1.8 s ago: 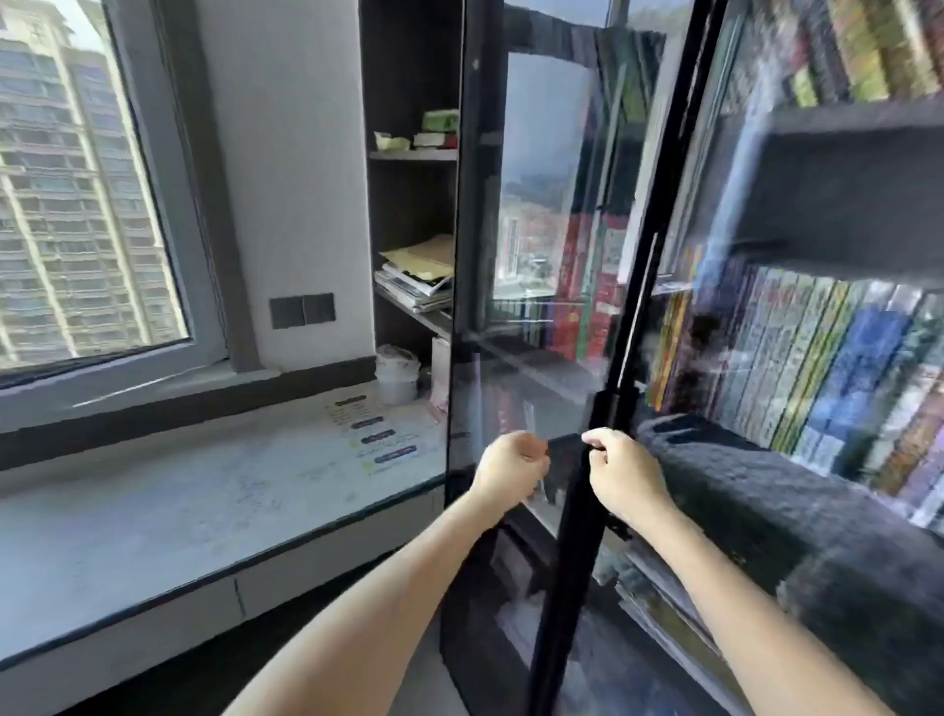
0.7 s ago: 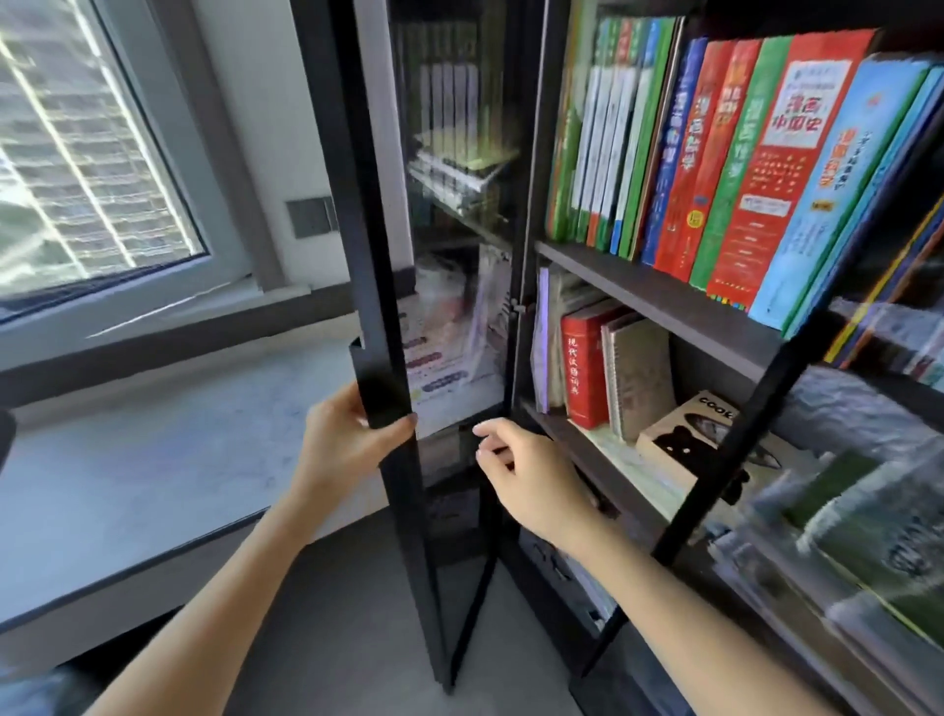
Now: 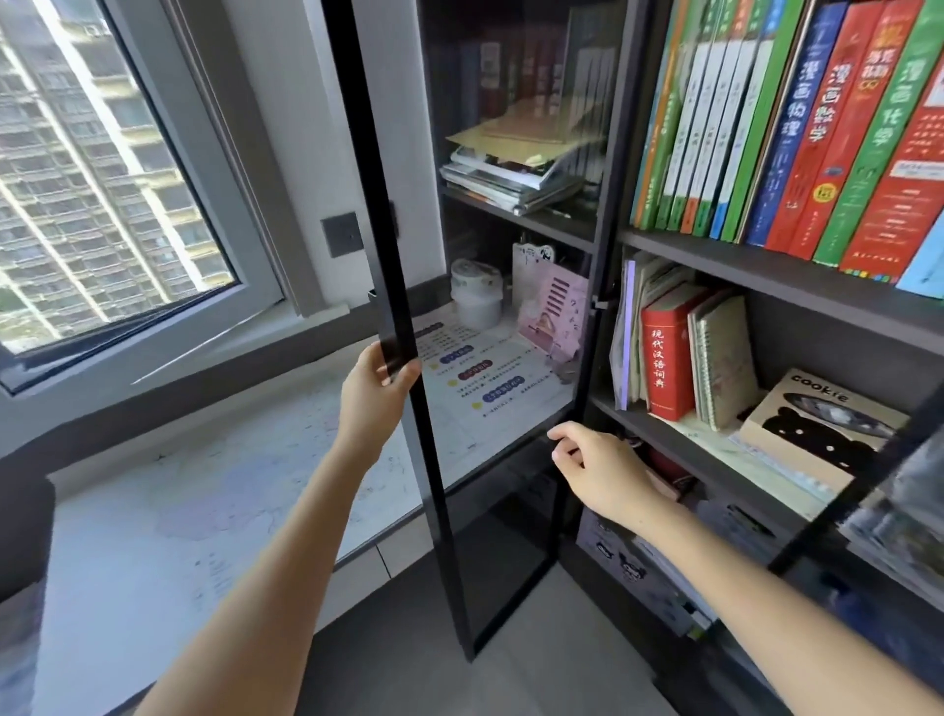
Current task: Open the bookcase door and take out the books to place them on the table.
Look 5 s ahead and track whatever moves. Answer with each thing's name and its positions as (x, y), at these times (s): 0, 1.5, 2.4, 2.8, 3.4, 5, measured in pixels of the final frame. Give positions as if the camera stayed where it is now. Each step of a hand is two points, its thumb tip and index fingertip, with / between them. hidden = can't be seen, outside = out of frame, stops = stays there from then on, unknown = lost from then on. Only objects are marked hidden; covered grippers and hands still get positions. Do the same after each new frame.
left black-framed glass bookcase door: (494, 281) (578, 441) stops
right black-framed glass bookcase door: (885, 568) outside hidden hidden hidden hidden
left hand: (415, 361)/(407, 341) outside unknown
right hand: (555, 447)/(546, 431) outside unknown

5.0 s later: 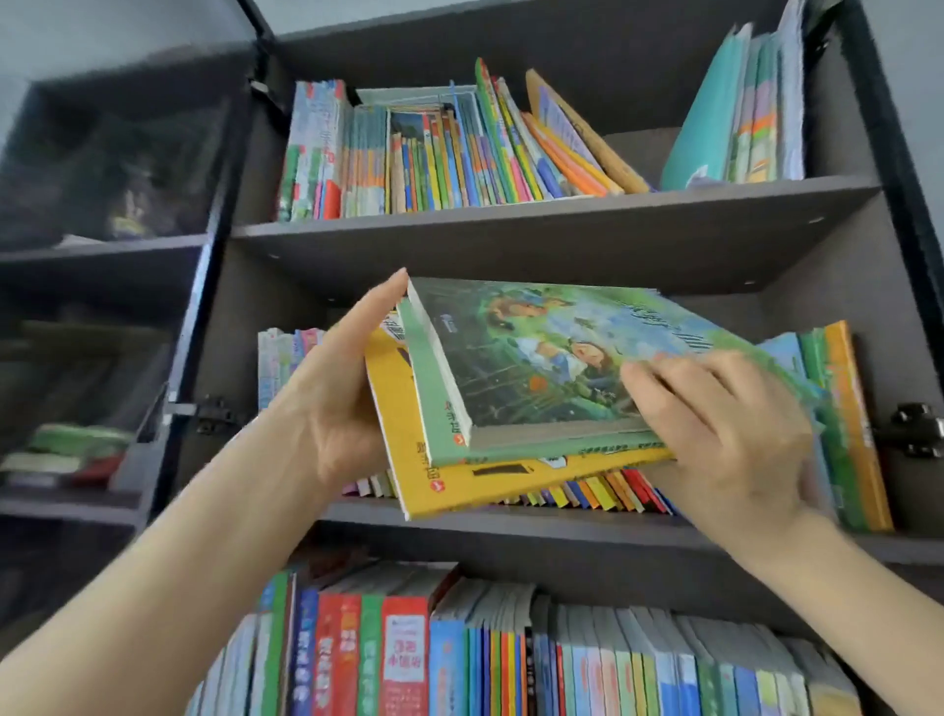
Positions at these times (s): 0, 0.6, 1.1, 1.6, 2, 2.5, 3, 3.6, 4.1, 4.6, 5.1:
stack of books with green illustrated cover: (568, 387) hidden hidden hidden hidden hidden outside outside outside outside hidden

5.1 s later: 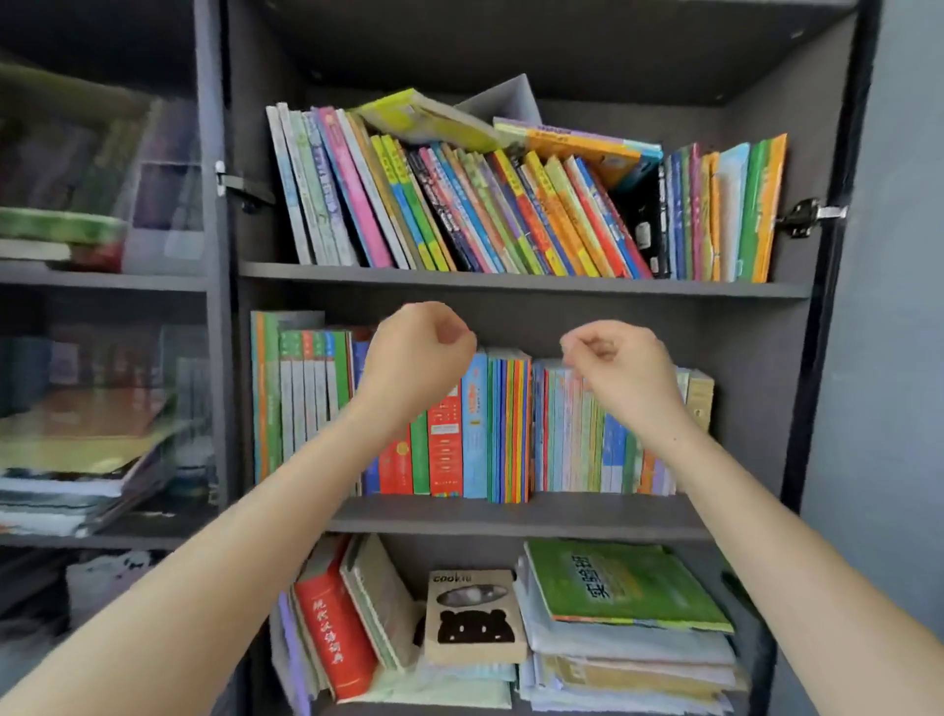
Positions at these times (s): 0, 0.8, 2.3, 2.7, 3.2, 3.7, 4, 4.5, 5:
stack of books with purple cover: (575, 145) (556, 136) (572, 140) (542, 172) (547, 299) outside hidden outside outside
white metal bookend: (501, 103) (501, 103) (544, 63) outside (482, 83) hidden hidden hidden hidden
left hand: (466, 329)/(471, 332) (469, 152)/(458, 150) (531, 23)/(537, 18) outside outside unknown
right hand: (567, 342)/(553, 347) (594, 156)/(594, 146) (620, 160)/(625, 138) (604, 208)/(613, 162) (650, 323)/(629, 277) outside unknown

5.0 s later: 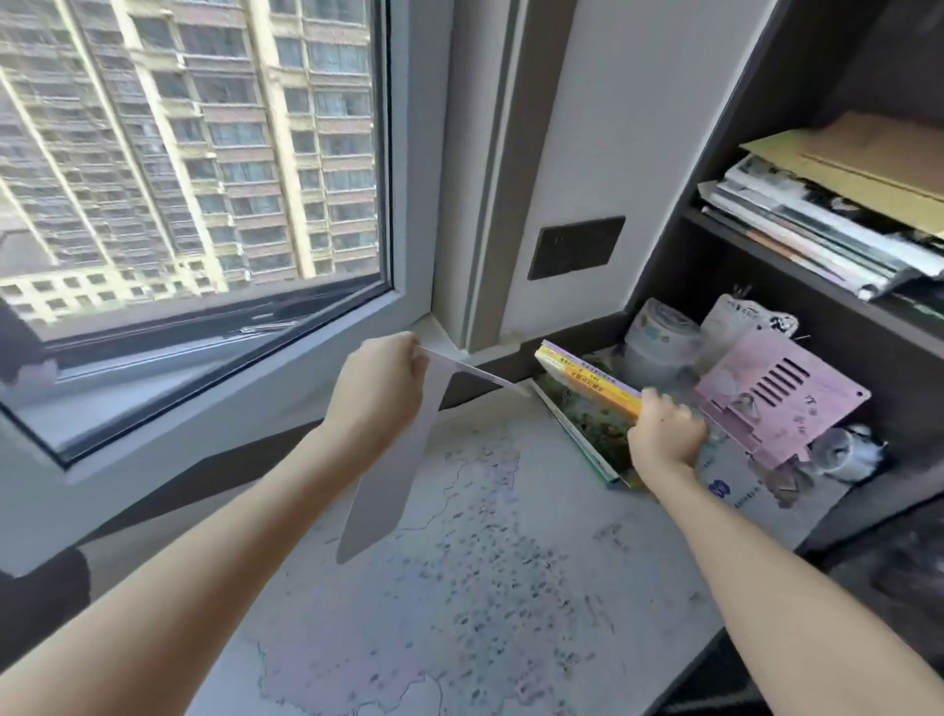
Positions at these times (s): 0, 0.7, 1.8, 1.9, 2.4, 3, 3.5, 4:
white metal bookend: (406, 435) (512, 405) (742, 430) (740, 450) (742, 457) (753, 494) (753, 494) hidden
left hand: (403, 345)/(402, 368) (463, 410)/(477, 413) (525, 412)/(539, 428) (528, 413)/(542, 428) (546, 418)/(558, 436) outside unknown
right hand: (654, 416)/(651, 404) (564, 396)/(560, 387) (750, 461)/(739, 468) (745, 481)/(746, 482) (689, 509)/(693, 510) outside unknown

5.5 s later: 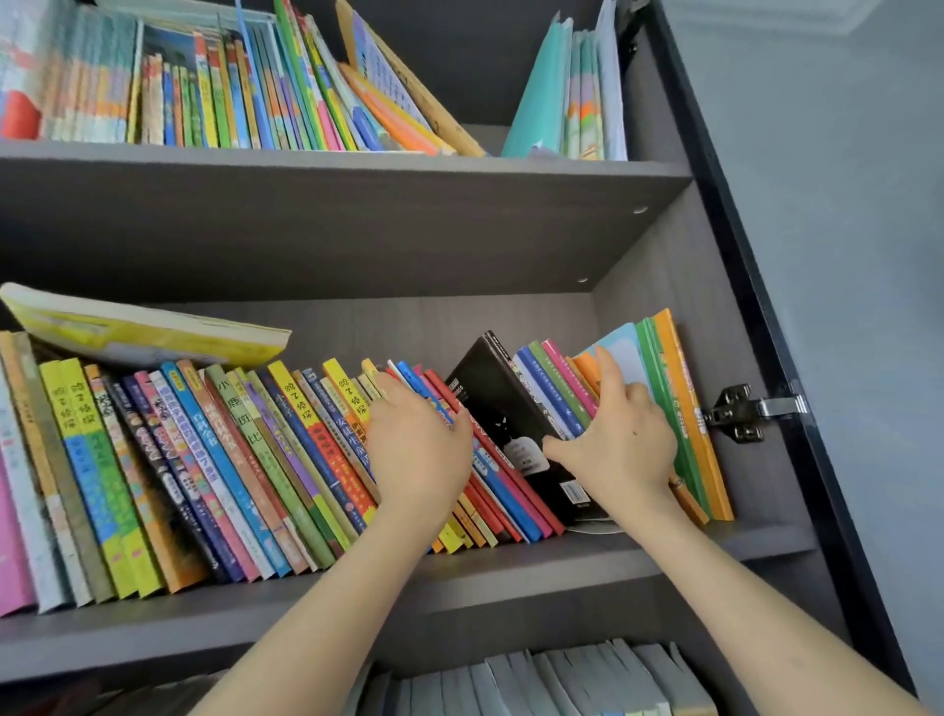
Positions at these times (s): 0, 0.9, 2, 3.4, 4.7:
yellow and black cartoon books: (519, 428) (533, 447) hidden hidden hidden
left hand: (461, 400)/(385, 368) (527, 407)/(486, 386) unknown
right hand: (536, 429)/(598, 351) (570, 428)/(615, 383) unknown

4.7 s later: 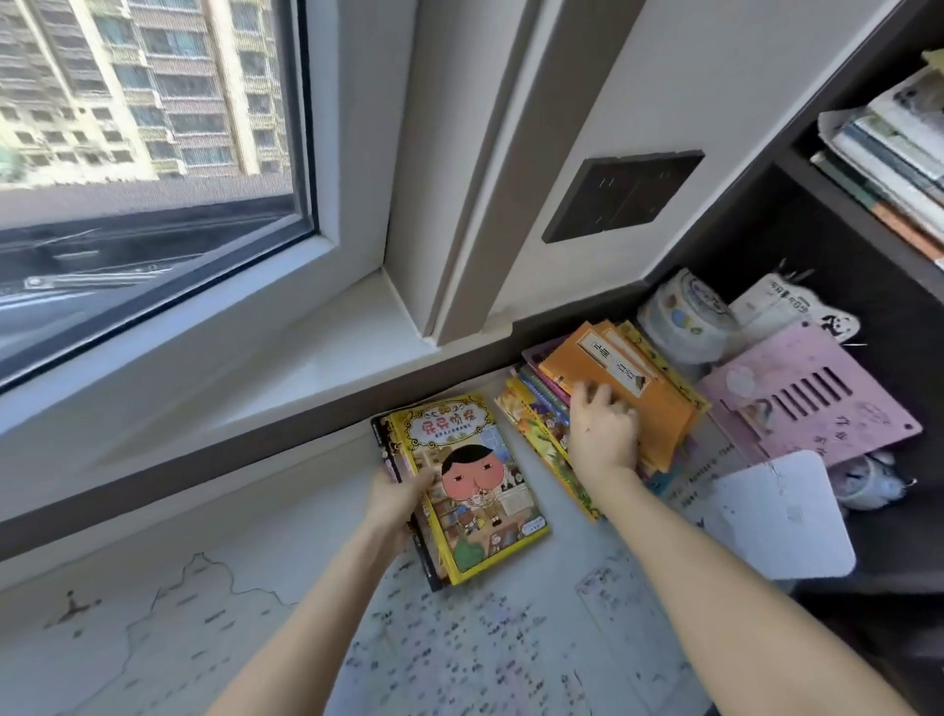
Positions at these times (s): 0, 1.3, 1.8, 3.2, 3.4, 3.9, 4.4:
yellow and black cartoon books: (465, 487) (533, 613) (533, 613) hidden hidden hidden hidden
bunch of blue, green, pink and orange books: (622, 391) (734, 531) (734, 531) hidden hidden hidden hidden
left hand: (448, 467)/(430, 471) outside/(881, 697) unknown

